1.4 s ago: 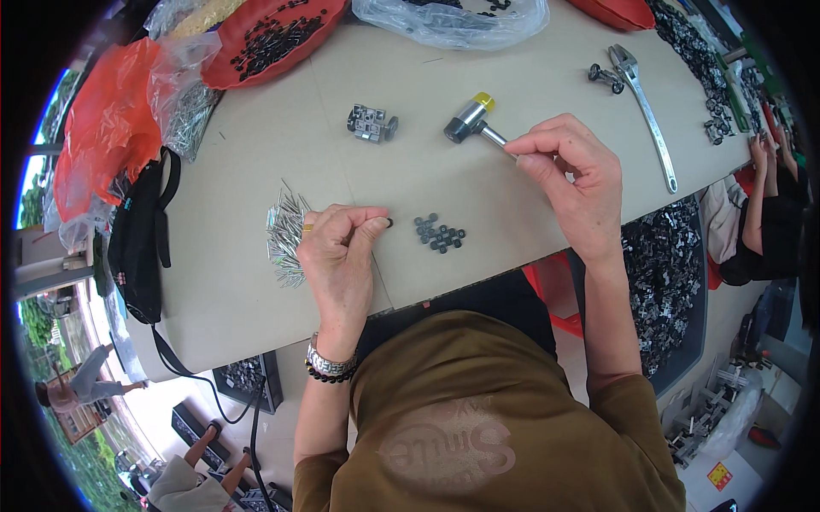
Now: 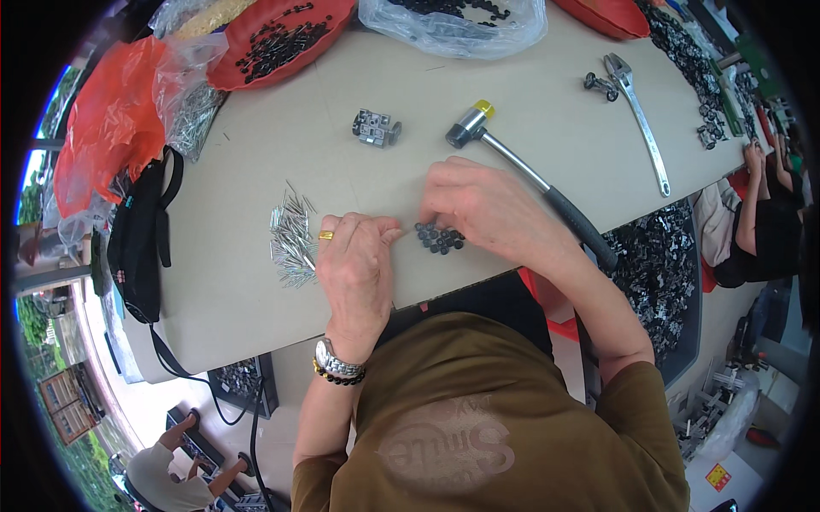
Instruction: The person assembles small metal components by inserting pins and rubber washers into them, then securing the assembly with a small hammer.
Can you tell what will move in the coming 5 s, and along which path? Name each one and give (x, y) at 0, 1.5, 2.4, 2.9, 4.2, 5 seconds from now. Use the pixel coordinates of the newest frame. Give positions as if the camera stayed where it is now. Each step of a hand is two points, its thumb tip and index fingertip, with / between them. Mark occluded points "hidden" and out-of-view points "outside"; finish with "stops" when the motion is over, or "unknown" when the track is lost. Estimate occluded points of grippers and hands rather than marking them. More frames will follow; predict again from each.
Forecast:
right hand: (445, 214)/(438, 213) (410, 229)/(401, 219) (421, 228)/(407, 220) (418, 245)/(409, 238) (410, 225)/(408, 218) (407, 230)/(398, 223)

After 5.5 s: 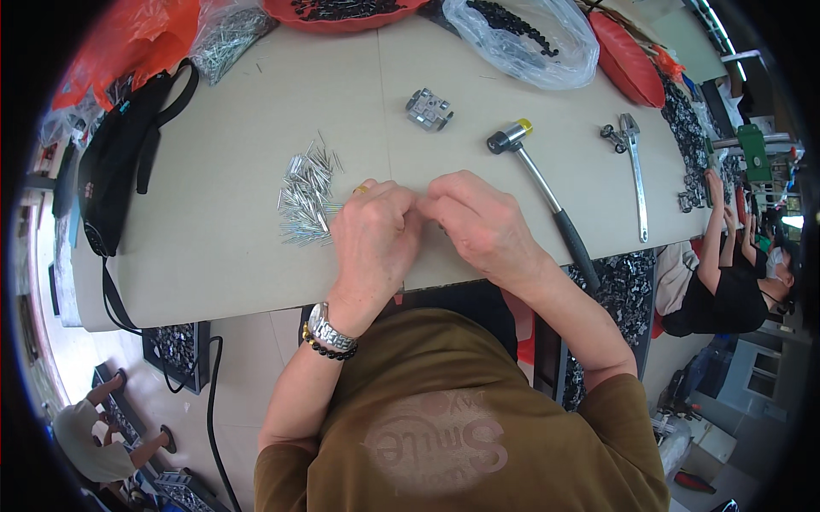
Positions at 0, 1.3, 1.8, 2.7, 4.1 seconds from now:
small hammer with yellow tip and black grip: (545, 189) (467, 219) (533, 166) (504, 205) (448, 212)
left hand: (414, 209)/(413, 209) (418, 209)/(411, 211) (421, 205)/(421, 204) (405, 198)/(408, 195) (401, 204)/(396, 206)
right hand: (434, 219)/(427, 209) (496, 247)/(470, 192) (542, 188)/(534, 147) (510, 224)/(505, 170) (476, 239)/(455, 178)

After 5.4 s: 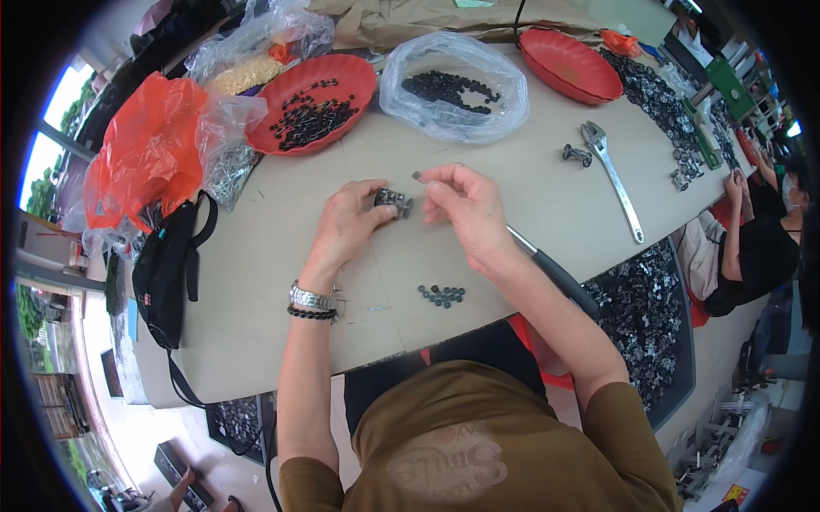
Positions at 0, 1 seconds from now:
small gray metal chassis block: (392, 202) (425, 299)
small black rubber washer: (416, 175) (413, 285)
left hand: (390, 206)/(383, 186) (416, 295)/(418, 278)
right hand: (431, 185)/(421, 180) (432, 287)/(429, 278)

